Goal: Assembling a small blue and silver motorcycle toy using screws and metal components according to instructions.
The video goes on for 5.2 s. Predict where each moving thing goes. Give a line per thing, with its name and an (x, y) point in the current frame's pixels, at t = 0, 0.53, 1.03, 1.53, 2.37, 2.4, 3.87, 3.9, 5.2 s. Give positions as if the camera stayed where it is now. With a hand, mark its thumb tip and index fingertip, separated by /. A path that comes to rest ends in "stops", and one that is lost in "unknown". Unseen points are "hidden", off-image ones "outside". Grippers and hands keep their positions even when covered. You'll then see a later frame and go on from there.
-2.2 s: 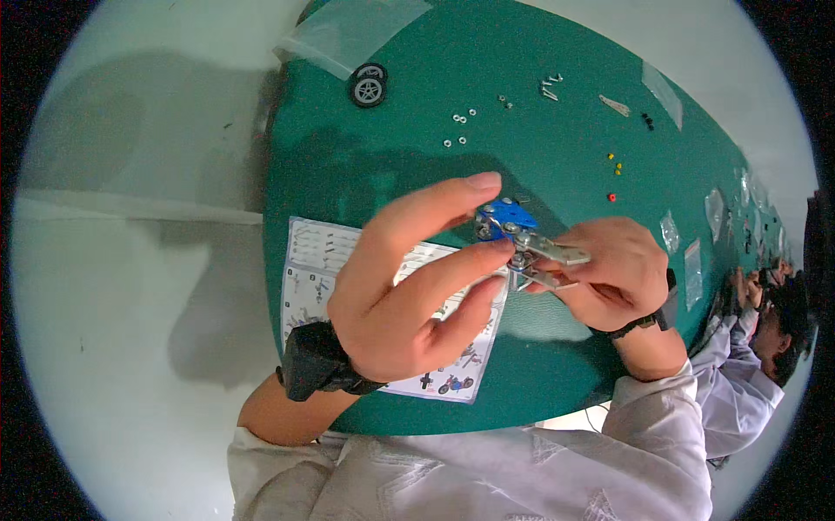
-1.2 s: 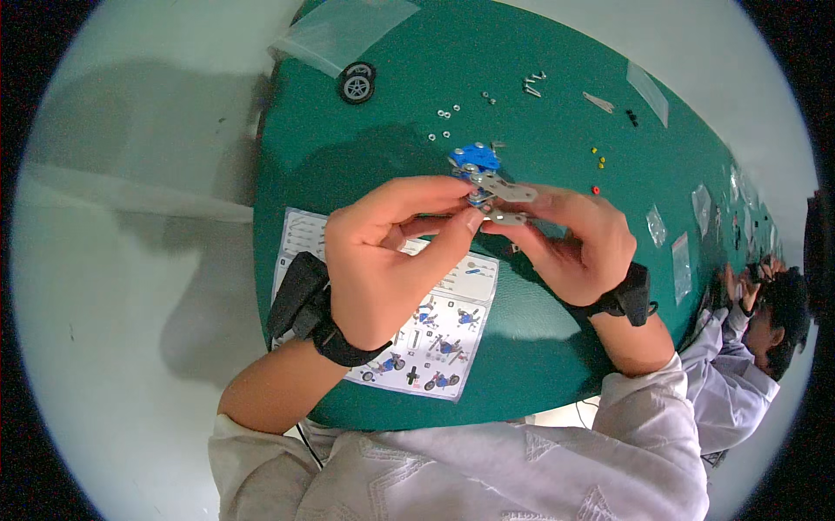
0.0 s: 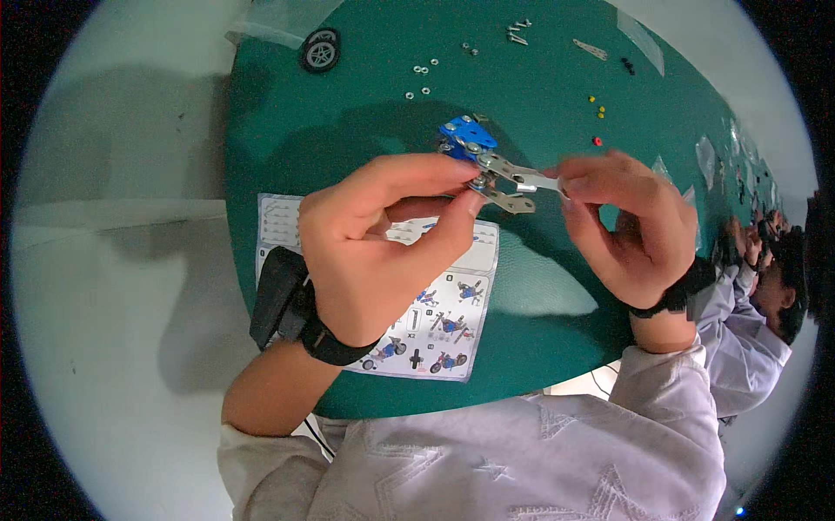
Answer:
blue and silver motorcycle assembly: (483, 159) (491, 159) (491, 158) (487, 153) (495, 161) (497, 163) (489, 177) (488, 176) (504, 180)
small silver wrench: (544, 182) (530, 187) (531, 195) (521, 194) hidden hidden (553, 160) (559, 152) (544, 197)
L-shaped metal screwdriver key: hidden hidden hidden hidden hidden hidden (473, 229) (472, 229) (456, 166)
left hand: (464, 210)/(461, 169) (468, 207)/(466, 165) (469, 213)/(465, 171) (455, 201)/(443, 151) (461, 201)/(475, 186) (461, 202)/(478, 188) (471, 190)/(470, 169) (466, 189)/(466, 168) (446, 166)/(442, 158)
right hand: (562, 206)/(579, 187) (550, 213)/(553, 199) (554, 214)/(552, 200) (541, 218)/(536, 198) (510, 260)/(523, 233) (509, 262)/(523, 234) (582, 160)/(558, 148) (592, 146)/(561, 130) (504, 190)/(530, 189)

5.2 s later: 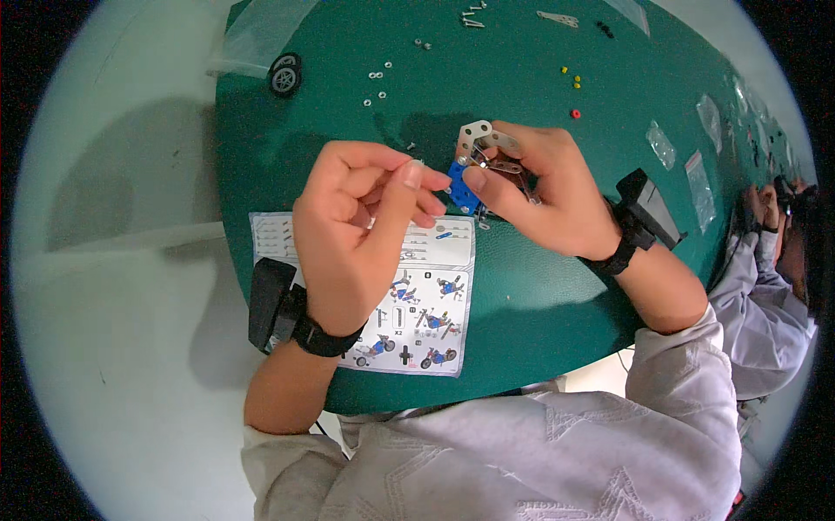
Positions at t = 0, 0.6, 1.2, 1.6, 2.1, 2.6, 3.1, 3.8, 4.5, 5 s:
blue and silver motorcycle assembly: (474, 169) (476, 161) (465, 170) (475, 178) (467, 182) (462, 188) (460, 193) (458, 182) (455, 180) (448, 176)
small silver wrench: (518, 181) (525, 172) (520, 196) (515, 222) (504, 232) (501, 237) (499, 240) (499, 222) (501, 162) (497, 168)
L-shaped metal screwdriver key: (417, 164) (426, 157) (410, 173) (406, 196) (397, 214) (408, 207) (399, 212) (405, 192) (400, 195) (394, 192)
left hand: (406, 166)/(405, 159) (382, 182)/(379, 133) (409, 194)/(410, 158) (427, 195)/(425, 187) (428, 198)/(423, 192) (421, 204)/(411, 164) (425, 200)/(431, 177) (441, 183)/(432, 156) (437, 193)/(424, 155) (431, 188)/(414, 152)
right hand: (472, 180)/(504, 175) (470, 166)/(498, 175) (468, 186)/(494, 172) (470, 197)/(496, 174) (466, 198)/(490, 180) (464, 205)/(491, 190) (463, 213)/(487, 192) (482, 212)/(478, 179) (532, 171)/(509, 167) (526, 191)/(511, 165)

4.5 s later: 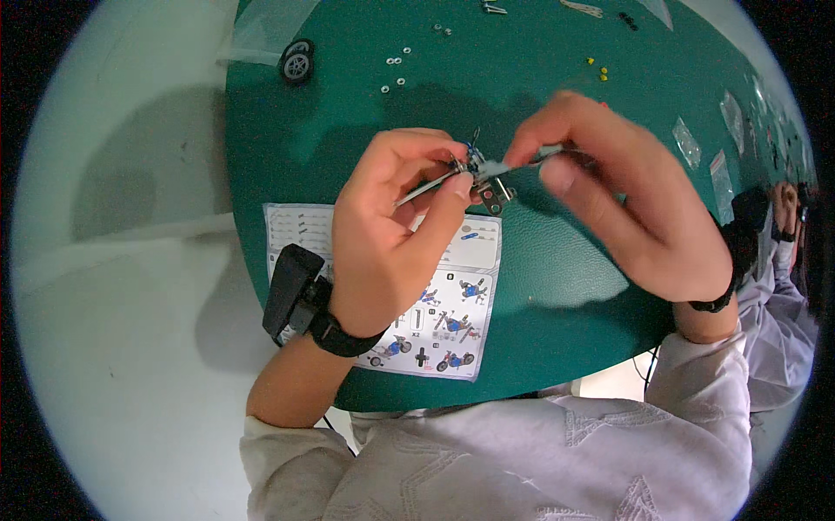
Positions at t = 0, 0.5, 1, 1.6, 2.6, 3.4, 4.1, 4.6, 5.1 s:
blue and silver motorcycle assembly: (481, 175) (474, 171) (473, 169) (405, 169) (435, 202) (439, 206) (425, 219) (457, 212) (468, 198)
small silver wrench: (532, 158) (528, 164) (589, 180) (476, 288) hidden hidden hidden hidden hidden
L-shaped metal screwdriver key: (424, 189) (418, 186) (416, 187) hidden hidden hidden hidden (421, 248) hidden
left hand: (463, 188)/(451, 148) (456, 182)/(440, 144) (454, 187)/(441, 145) (413, 216)/(372, 198) (442, 252)/(417, 242) (445, 260)/(393, 267) (432, 282)/(412, 322) (423, 249)/(404, 255) (430, 232)/(430, 230)
right hand: (564, 169)/(541, 164) (557, 189)/(543, 161) (586, 173)/(577, 166) (508, 271)/(468, 278) (511, 237)/(472, 230) (505, 237)/(467, 232) (508, 262)/(470, 269) (513, 256)/(479, 251) (512, 235)/(509, 237)

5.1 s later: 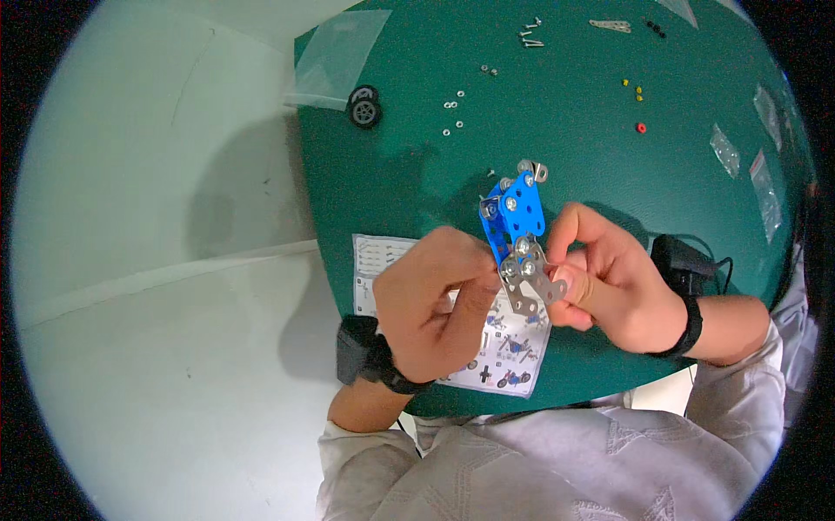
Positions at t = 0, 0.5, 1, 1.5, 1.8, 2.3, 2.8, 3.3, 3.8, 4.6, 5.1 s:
blue and silver motorcycle assembly: (519, 240) (517, 224) (525, 248) (530, 204) (525, 209) (522, 217) (517, 213) (511, 226) (514, 234) (480, 194) (487, 199)
small silver wrench: hidden hidden hidden hidden hidden hidden hidden hidden hidden (610, 135) (540, 246)
left hand: (488, 270)/(487, 270) (486, 256)/(487, 254) (500, 266)/(501, 257) (493, 262)/(504, 234) (489, 261)/(514, 263) (490, 249)/(497, 233) (485, 251)/(508, 271) (498, 258)/(478, 294) (498, 278)/(504, 274) (462, 225)/(450, 275) (480, 235)/(467, 280)
right hand: (555, 272)/(554, 271) (545, 256)/(545, 263) (541, 294)/(522, 308) (555, 247)/(535, 263) (559, 248)/(538, 265) (557, 259)/(531, 268) (563, 245)/(542, 262) (552, 250)/(542, 264) (554, 257)/(539, 269) (600, 132)/(605, 123) (591, 269)/(562, 256)

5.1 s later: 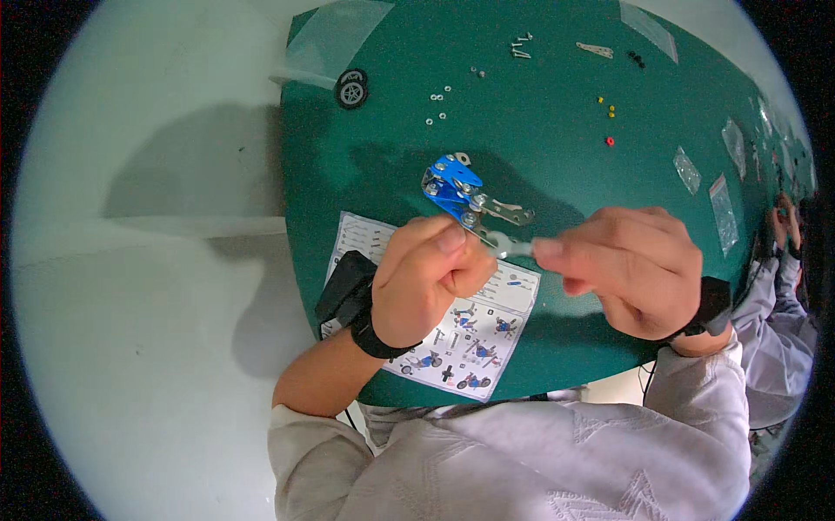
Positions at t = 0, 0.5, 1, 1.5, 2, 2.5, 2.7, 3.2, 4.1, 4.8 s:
blue and silver motorcycle assembly: (467, 198) (468, 206) (471, 209) (480, 216) (478, 225) (470, 227) (470, 224) (476, 220) (460, 291) (600, 79)
small silver wrench: (524, 247) (543, 250) (543, 253) (552, 257) (547, 267) (540, 266) (539, 266) (528, 274) (544, 128) (554, 137)
left hand: (459, 234)/(438, 280) (459, 241)/(438, 285) (465, 249)/(442, 285) (475, 260)/(451, 295) (469, 267)/(453, 302) (481, 273)/(476, 295) (474, 269)/(471, 295) (480, 263)/(460, 283) (474, 273)/(472, 257) (484, 251)/(474, 246)
right hand: (572, 272)/(548, 257) (562, 260)/(549, 254) (557, 291)/(561, 261) (555, 274)/(560, 266) (547, 276)/(553, 281) (540, 280)/(550, 279) (536, 285)/(548, 277) (537, 295)/(546, 281) (580, 175)/(570, 151) (615, 114)/(579, 87)

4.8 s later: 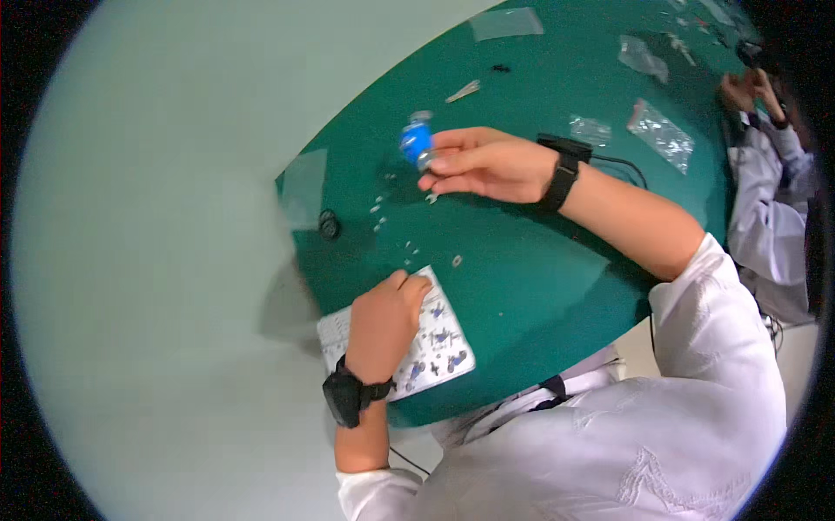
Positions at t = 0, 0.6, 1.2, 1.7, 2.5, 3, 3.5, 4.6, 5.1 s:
blue and silver motorcycle assembly: (419, 142) (415, 309) (409, 244) (403, 220) (395, 241) (397, 243) (399, 241) (387, 242) (401, 244)
printed instruction sheet: (399, 336) (409, 352) (422, 342) stops
left hand: (424, 291)/(419, 290) (410, 316)/(407, 321) (352, 268)/(342, 264) (396, 235)/(392, 213) (376, 240)/(396, 233) (383, 243)/(396, 233) (386, 237)/(397, 234) (400, 247)/(381, 229) (416, 243)/(404, 225)
right hand: (437, 159)/(415, 155) (443, 319)/(424, 296) (427, 268)/(415, 256) (435, 240)/(408, 203) (432, 252)/(414, 221) (439, 253)/(424, 236) (437, 254)/(428, 238) (431, 243)/(420, 224) (432, 231)/(426, 220)

